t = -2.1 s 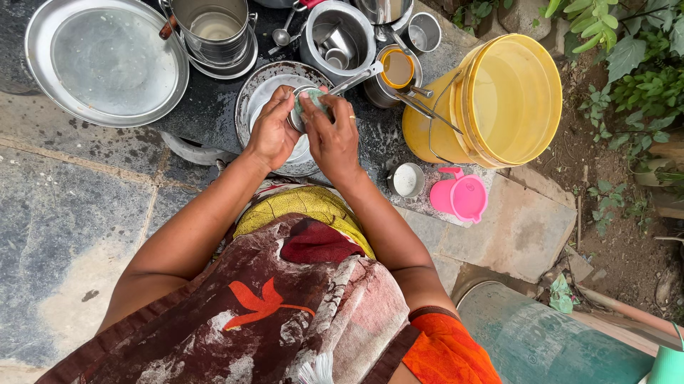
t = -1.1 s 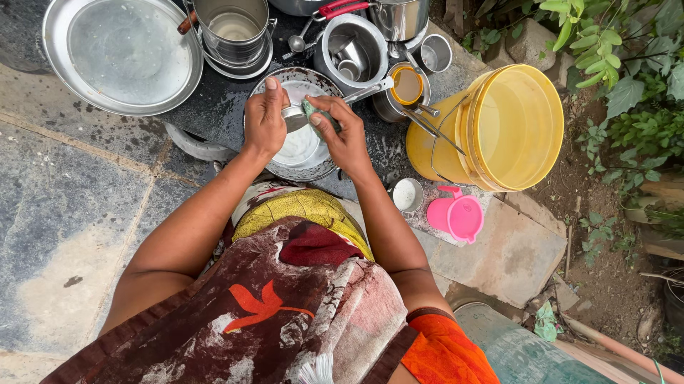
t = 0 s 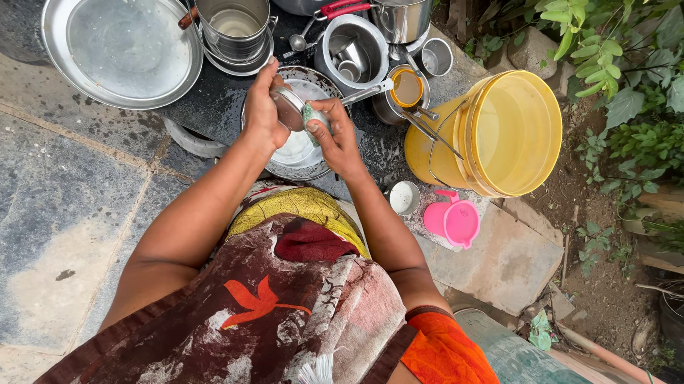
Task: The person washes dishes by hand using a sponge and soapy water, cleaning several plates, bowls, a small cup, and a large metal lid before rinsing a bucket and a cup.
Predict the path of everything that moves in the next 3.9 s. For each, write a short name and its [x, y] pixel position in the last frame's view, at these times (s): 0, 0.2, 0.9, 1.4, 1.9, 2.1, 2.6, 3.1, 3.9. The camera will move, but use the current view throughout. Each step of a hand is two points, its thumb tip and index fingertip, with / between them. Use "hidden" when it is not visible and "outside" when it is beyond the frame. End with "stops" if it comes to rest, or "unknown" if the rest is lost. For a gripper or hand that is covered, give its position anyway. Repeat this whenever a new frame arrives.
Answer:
green scrub sponge: [313, 117] [309, 116] [293, 110] [319, 103] [317, 108] [303, 110] [300, 103] [297, 122] [334, 106]
small shallow steel cup: [289, 108] [293, 119] [292, 97] [307, 104] [310, 97] [301, 87] [309, 102] [308, 113] [318, 112]
left hand: [271, 57]/[275, 83] [297, 73]/[279, 105] [270, 59]/[291, 78] [288, 69]/[320, 75] [295, 79]/[318, 69] [285, 77]/[305, 60] [301, 79]/[328, 80] [305, 88]/[331, 94] [314, 88]/[335, 81]
right hand: [311, 120]/[312, 106] [306, 125]/[305, 111] [297, 133]/[290, 116] [318, 112]/[315, 96] [310, 103]/[312, 92] [307, 110]/[312, 100] [306, 124]/[303, 118] [312, 145]/[298, 138] [326, 107]/[341, 107]

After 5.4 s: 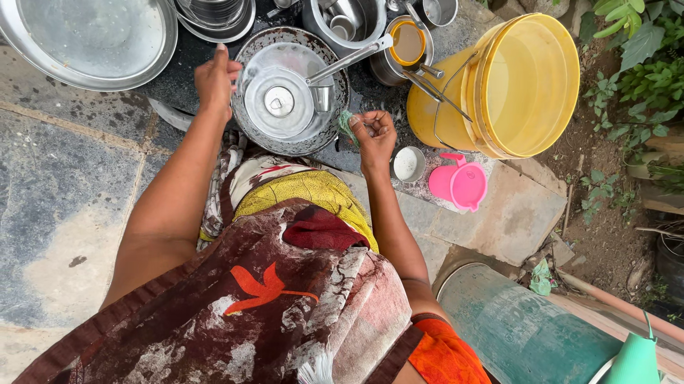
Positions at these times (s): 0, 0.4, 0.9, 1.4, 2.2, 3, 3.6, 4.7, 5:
green scrub sponge: [346, 125] [354, 117] [350, 118] [343, 118] [341, 119] [374, 142] [357, 79] [361, 96] [329, 28]
large round steel plate: [88, 23] [70, 27] [70, 33] [73, 43] [65, 37] outside [370, 55] [377, 108] [415, 135]
left hand: [222, 50]/[234, 67] [126, 78]/[108, 86] [113, 101]/[101, 108] [76, 113]/[70, 118] [17, 81]/[14, 74] outside [243, 37]/[229, 6] [263, 57]/[265, 36] [296, 71]/[295, 48]
right hand: [354, 120]/[365, 118] [361, 115]/[372, 112] [356, 114]/[367, 110] [350, 115]/[361, 112] [349, 115]/[360, 112] [379, 140]/[381, 133] [354, 87]/[361, 71] [367, 115]/[363, 88] [342, 71]/[335, 32]

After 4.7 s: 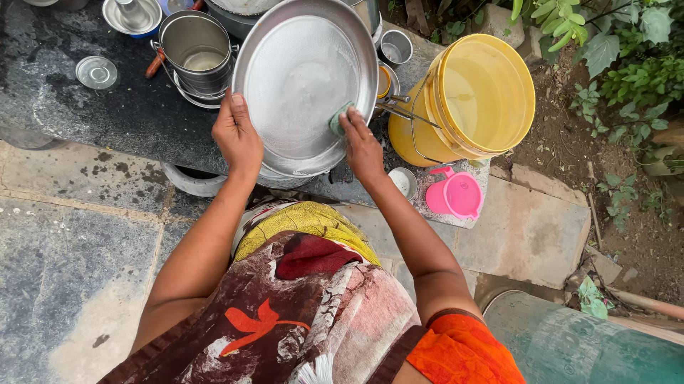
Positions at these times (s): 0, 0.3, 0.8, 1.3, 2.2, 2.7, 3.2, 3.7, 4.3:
green scrub sponge: [340, 119] [291, 64] [356, 81] [330, 104] [335, 45] [355, 43] [334, 132] [385, 180] [378, 183]
large round steel plate: [305, 87] [336, 101] [322, 91] [316, 88] [344, 112] [335, 109] [295, 76] [303, 84] [360, 74]
left hand: [238, 97]/[239, 83] [267, 103]/[266, 87] [253, 97]/[253, 82] [247, 95]/[250, 81] [287, 107]/[282, 92] [277, 109]/[271, 92] [239, 89]/[234, 74] [248, 94]/[242, 77] [312, 83]/[315, 61]
right hand: [351, 135]/[339, 112] [313, 98]/[296, 65] [357, 104]/[353, 75] [336, 125]/[327, 99] [333, 67]/[335, 33] [359, 51]/[369, 26] [338, 140]/[341, 123] [387, 184]/[390, 174] [379, 190]/[374, 183]

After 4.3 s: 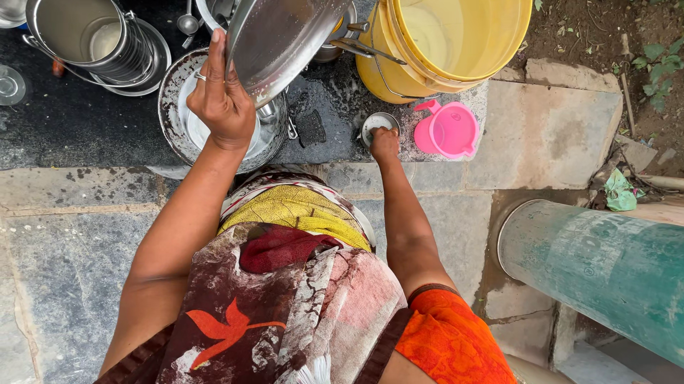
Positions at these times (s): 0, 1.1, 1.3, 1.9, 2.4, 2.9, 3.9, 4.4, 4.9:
green scrub sponge: [375, 132] [331, 74] [318, 15] [295, 110] [246, 81] [309, 52] [318, 160] [355, 108] [420, 196]
large round steel plate: [286, 32] [278, 56] [295, 68] [259, 56] [268, 62] [278, 61] [321, 117] [356, 167] [384, 176]
left hand: [232, 60]/[220, 35] [204, 75]/[196, 54] [219, 79]/[213, 60] [177, 76]/[187, 60] [187, 77]/[203, 66] [196, 81]/[210, 72] [252, 106]/[263, 108] [300, 137]/[302, 146] [333, 153]/[329, 163]
right hand: [378, 140]/[371, 132] [334, 85]/[330, 62] [321, 41]/[312, 7] [305, 129]/[287, 111] [265, 111]/[239, 85] [311, 82]/[301, 51] [317, 180]/[314, 156] [353, 141]/[354, 110] [406, 200]/[423, 192]

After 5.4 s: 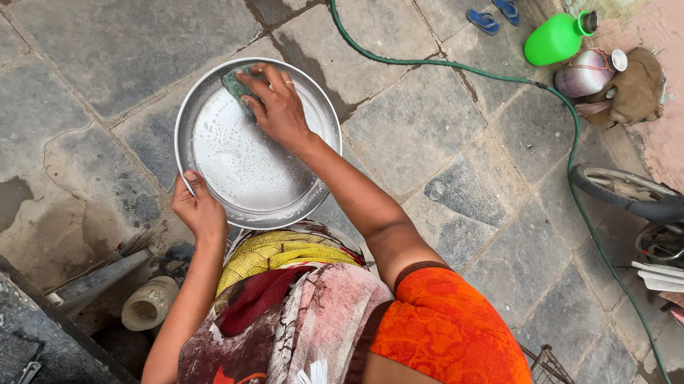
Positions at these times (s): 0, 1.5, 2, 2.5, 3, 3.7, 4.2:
green scrub sponge: [242, 86] [245, 190] [190, 127] [226, 162] [148, 212] [142, 227] outside
large round steel plate: [258, 143] [215, 133] [240, 156] [160, 163] [161, 139] [39, 225] outside
left hand: [188, 170]/[202, 171] [142, 172]/[170, 168] [165, 179]/[184, 166] [93, 211]/[124, 201] [90, 198]/[127, 192] [44, 287]/[2, 284] [24, 275]/outside
right hand: [245, 105]/[238, 80] [263, 206]/[240, 196] [213, 145]/[182, 134] [234, 172]/[216, 158] [185, 223]/[147, 221] [159, 214]/[118, 230] outside

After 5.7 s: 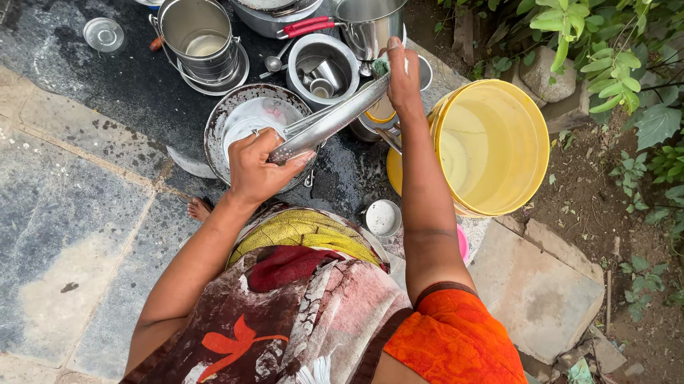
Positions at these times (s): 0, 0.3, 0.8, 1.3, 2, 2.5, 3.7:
green scrub sponge: [381, 66] [315, 94] hidden hidden [373, 47] [260, 144] [325, 87]
large round steel plate: [333, 117] [320, 125] [318, 124] [317, 126] [309, 113] [271, 92] [260, 85]
left hand: [309, 152]/[283, 149] [309, 150]/[287, 141] [308, 149]/[282, 144] [304, 151]/[276, 147] [261, 150]/[261, 164] [197, 116]/[232, 113] [181, 111]/[221, 113]
right hand: [392, 40]/[379, 55] [326, 96]/[333, 107] [320, 88]/[329, 99] [313, 92]/[322, 103] [385, 36]/[367, 39] [260, 158]/[247, 127] [323, 96]/[328, 61]

